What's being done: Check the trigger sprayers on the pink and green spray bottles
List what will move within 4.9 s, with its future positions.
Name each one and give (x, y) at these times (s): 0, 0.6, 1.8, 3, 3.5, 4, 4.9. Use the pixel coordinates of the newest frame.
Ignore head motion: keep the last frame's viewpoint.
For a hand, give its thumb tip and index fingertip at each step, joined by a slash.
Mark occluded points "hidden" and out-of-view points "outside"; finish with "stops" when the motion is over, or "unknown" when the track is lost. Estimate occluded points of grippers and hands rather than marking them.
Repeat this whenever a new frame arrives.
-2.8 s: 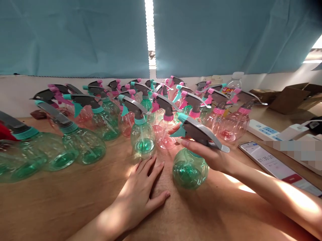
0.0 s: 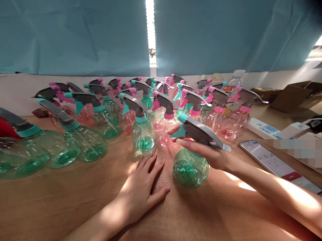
right hand: (179, 143)/(174, 136) (179, 145)/(171, 129) (178, 144)/(168, 127) (179, 145)/(173, 139) (178, 146)/(173, 134) stops

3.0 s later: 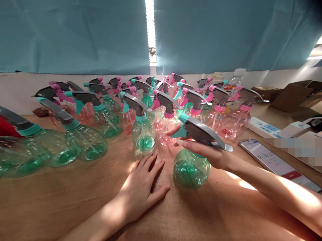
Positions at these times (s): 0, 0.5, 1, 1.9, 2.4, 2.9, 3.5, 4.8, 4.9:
right hand: (179, 143)/(173, 137) (178, 144)/(173, 133) (179, 144)/(173, 132) (179, 145)/(175, 133) (180, 141)/(178, 141) (181, 144)/(173, 138) (180, 145)/(175, 135) (180, 143)/(176, 139) (180, 141)/(182, 142)

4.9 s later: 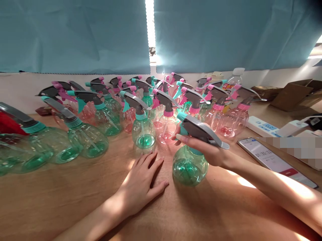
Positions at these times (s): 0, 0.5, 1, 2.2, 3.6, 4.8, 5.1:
green spray bottle with grey and teal trigger: (191, 155) (184, 165) (133, 181) (113, 136) (115, 131) stops
green spray bottle with grey and teal trigger: (143, 131) (143, 131) (143, 131) (141, 131) (187, 165) (190, 156) (191, 157)
left hand: (166, 181)/(165, 160) (186, 195)/(176, 153) (142, 205)/(135, 164) (112, 143)/(101, 133) (193, 201)/(182, 147) (169, 181)/(166, 153) (169, 177)/(166, 153)
right hand: (178, 138)/(180, 139) (167, 151)/(162, 138) (84, 203)/(110, 174) (132, 111)/(131, 100) (172, 151)/(171, 139) (180, 143)/(178, 139) (180, 139)/(181, 141)

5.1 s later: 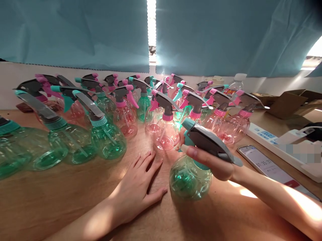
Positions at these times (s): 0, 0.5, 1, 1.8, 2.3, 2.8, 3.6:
right hand: (183, 150)/(183, 151) (177, 149)/(168, 130) (178, 149)/(166, 126) (177, 150)/(166, 129) (177, 151)/(166, 132) (183, 150)/(183, 150) (175, 145)/(170, 140)

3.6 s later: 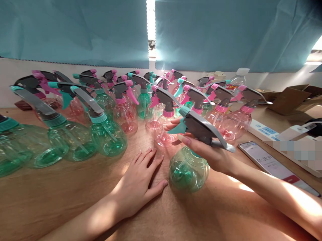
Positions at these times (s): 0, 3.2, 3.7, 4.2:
right hand: (176, 140)/(171, 136) (184, 144)/(180, 146) (186, 145)/(183, 146) unknown

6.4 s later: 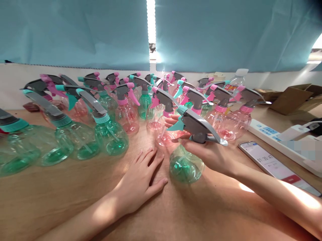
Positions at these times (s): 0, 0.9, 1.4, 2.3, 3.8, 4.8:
green spray bottle with grey and teal trigger: (187, 153) (187, 153) (188, 154) (190, 155) (137, 130) (139, 129)
left hand: (167, 180)/(165, 156) (166, 180)/(165, 156) (166, 180)/(164, 156) (164, 179)/(163, 160) (137, 204)/(144, 182) (156, 185)/(161, 169)
right hand: (184, 143)/(177, 143) (182, 141)/(184, 146) unknown

